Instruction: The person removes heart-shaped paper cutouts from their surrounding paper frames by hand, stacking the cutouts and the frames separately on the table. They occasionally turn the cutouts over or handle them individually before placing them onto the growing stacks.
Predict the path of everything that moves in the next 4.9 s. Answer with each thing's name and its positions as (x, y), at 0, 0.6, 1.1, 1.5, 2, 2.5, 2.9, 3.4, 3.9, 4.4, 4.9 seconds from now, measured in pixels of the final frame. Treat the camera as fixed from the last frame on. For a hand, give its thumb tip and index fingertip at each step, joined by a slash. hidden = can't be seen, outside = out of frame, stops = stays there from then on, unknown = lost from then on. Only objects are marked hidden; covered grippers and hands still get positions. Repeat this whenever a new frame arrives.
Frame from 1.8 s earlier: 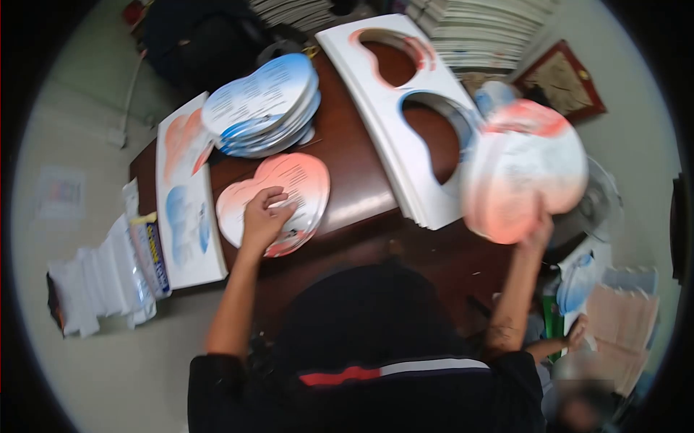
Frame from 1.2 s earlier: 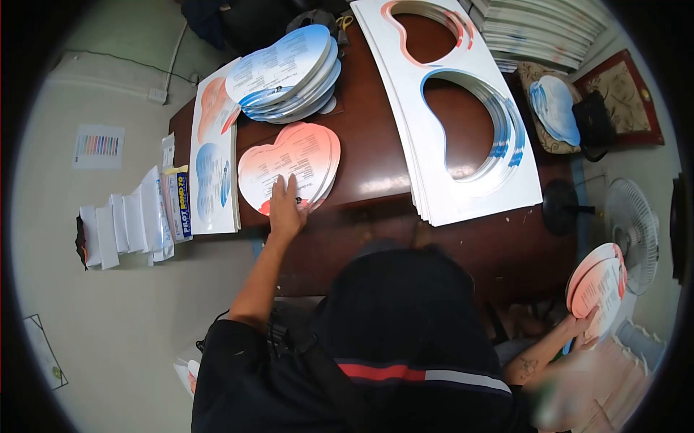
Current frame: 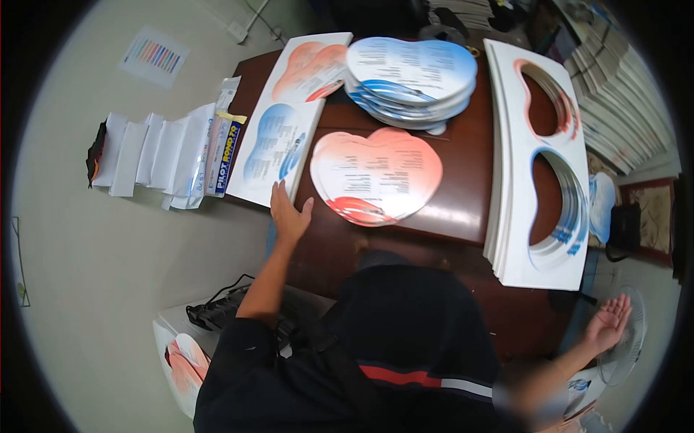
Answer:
bunch of pink heart cutouts: (319, 73) (300, 76) (290, 70) (310, 77) (343, 143) (358, 155) (375, 179) (374, 176) (365, 177) stops
left hand: (310, 200)/(281, 180) (275, 190)/(258, 170) (273, 191)/(258, 170) (277, 184)/(261, 159) (296, 161)/(304, 155) (306, 167)/(311, 166) (297, 201)/(286, 212) (281, 213)/(266, 198) (246, 209)/(228, 200) (236, 188)/(232, 182) (238, 190)/(232, 182)
right hand: (626, 311)/(626, 294) (319, 90)/(324, 95) (309, 86)/(308, 86) (330, 120)/(333, 119) (404, 165)/(408, 161) (417, 173)/(419, 175) (416, 199)/(429, 196) (370, 230)/(358, 191) (293, 209)/(302, 194) (259, 193)/(273, 189) (264, 188)/(278, 187)

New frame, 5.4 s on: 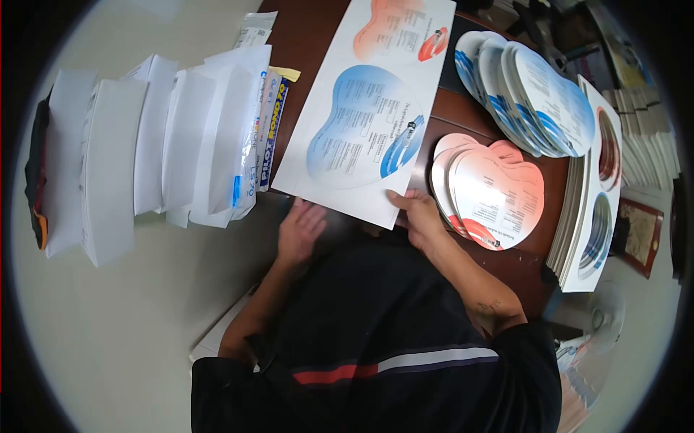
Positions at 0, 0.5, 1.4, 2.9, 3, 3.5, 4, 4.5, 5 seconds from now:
bunch of blue heart cutouts: (365, 127) (367, 122) (374, 117) (374, 127) (372, 121) (417, 89) hidden (573, 110) (582, 115)
left hand: (297, 199)/(306, 196) (319, 179)/(327, 169) (329, 192)/(333, 154) (327, 178)/(330, 161) (324, 180)/(326, 163) (315, 190)/(322, 172) (315, 188)/(324, 175) (317, 190)/(324, 177) (297, 177)/(306, 162)
right hand: (389, 191)/(392, 192) (395, 178)/(382, 165) (368, 181)/(384, 125) (387, 168)/(371, 139) (385, 163)/(358, 138) (451, 117)/(435, 88) unknown

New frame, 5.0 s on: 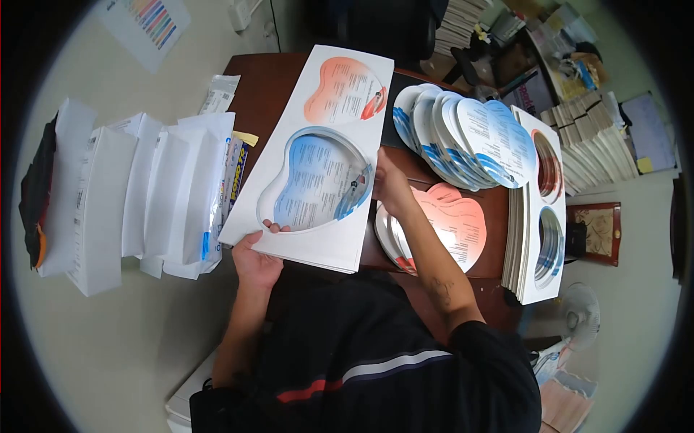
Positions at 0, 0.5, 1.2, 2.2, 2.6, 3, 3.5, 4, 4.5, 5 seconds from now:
batch of white die-cut paper frames: (334, 127) (334, 115) (339, 120) (484, 99) (615, 201) (588, 190) (552, 208) (548, 199) stops
left hand: (258, 232)/(265, 219) (247, 178)/(267, 162) (226, 145)/(260, 121) (327, 321)/(324, 269) (503, 312)/(498, 284) (551, 281)/(549, 268) (534, 282)/(525, 268) (537, 297)/(543, 279) (542, 298)/(547, 278) (528, 246)/(522, 241)
right hand: (384, 149)/(362, 163) (360, 130)/(356, 131) (372, 109)/(363, 117) (632, 181)/(617, 100) (661, 292)/(671, 267) (617, 207)/(615, 196) (565, 208)/(574, 198) (544, 204)/(545, 199) (542, 207)/(542, 195) (562, 245)/(548, 242)

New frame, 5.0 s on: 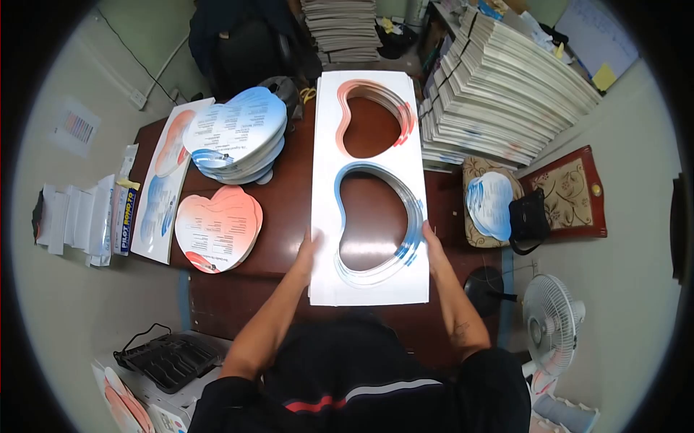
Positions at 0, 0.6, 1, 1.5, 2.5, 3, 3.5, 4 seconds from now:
batch of white die-cut paper frames: (369, 160) (371, 161) (373, 162) (370, 160) (356, 160) (359, 158) (353, 158) (322, 166)
thick stack of empty paper frames: (369, 165) (371, 165) (372, 167) (370, 164) (353, 164) (358, 162) (352, 163) (323, 172)
left hand: (307, 227)/(321, 225) (307, 229)/(330, 230) (281, 244)/(292, 240) (313, 247)/(318, 240) (340, 263)/(305, 234) (341, 265)/(306, 236) (336, 264)/(307, 233) (294, 274)/(283, 254)
right hand: (428, 220)/(412, 221) (429, 216)/(407, 216) (464, 235)/(450, 231) (423, 234)/(418, 227) (322, 123)/(360, 115) (312, 143)/(351, 117) (309, 139)/(346, 116) (304, 126)/(338, 96)

